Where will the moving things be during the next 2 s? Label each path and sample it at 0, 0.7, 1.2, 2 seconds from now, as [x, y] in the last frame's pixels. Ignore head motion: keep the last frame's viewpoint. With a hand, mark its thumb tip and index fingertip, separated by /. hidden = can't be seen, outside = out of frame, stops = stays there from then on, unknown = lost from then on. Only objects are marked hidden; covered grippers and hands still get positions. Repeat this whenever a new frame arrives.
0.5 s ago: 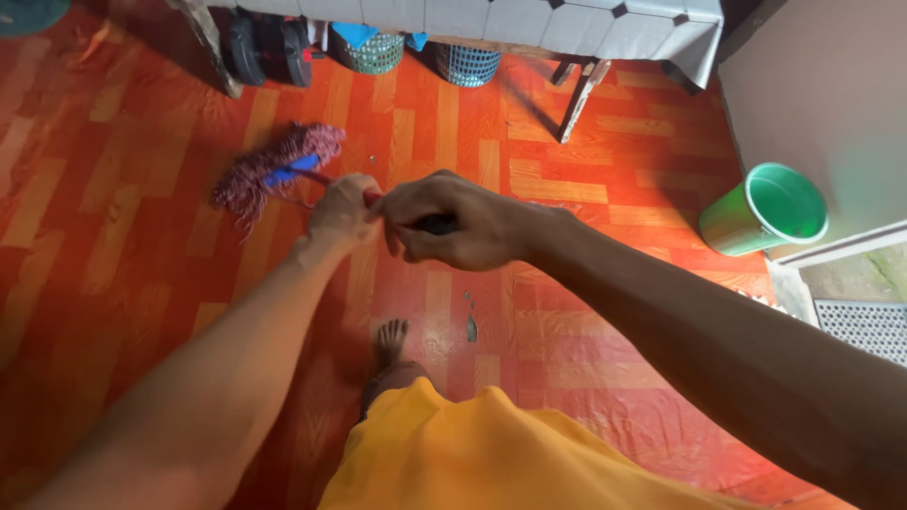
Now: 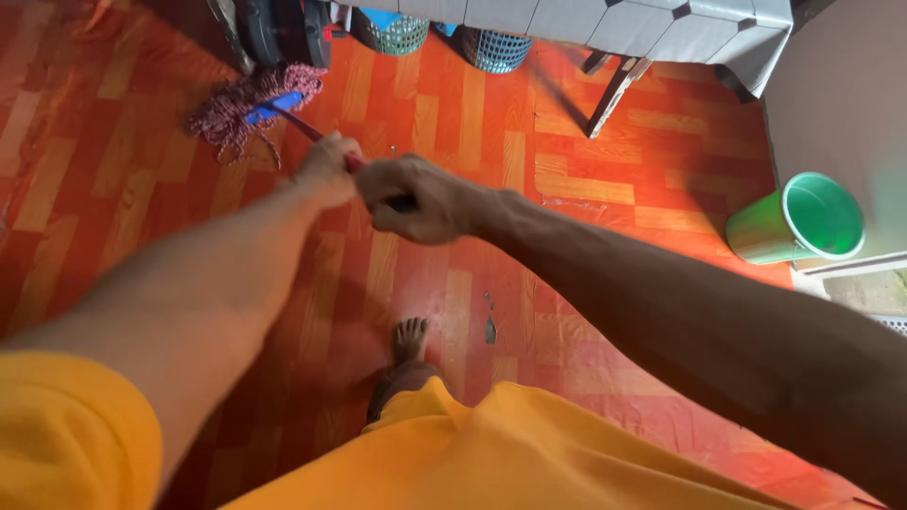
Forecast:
string mop with red handle: [272, 108] [492, 251] [584, 264] [525, 191]
left hand: [372, 173]/[355, 168] [584, 267]/[562, 250] [731, 164]/[656, 177] [579, 181]/[582, 143]
right hand: [379, 212]/[393, 206] [669, 339]/[668, 364] [834, 59]/[826, 95] [611, 95]/[618, 117]

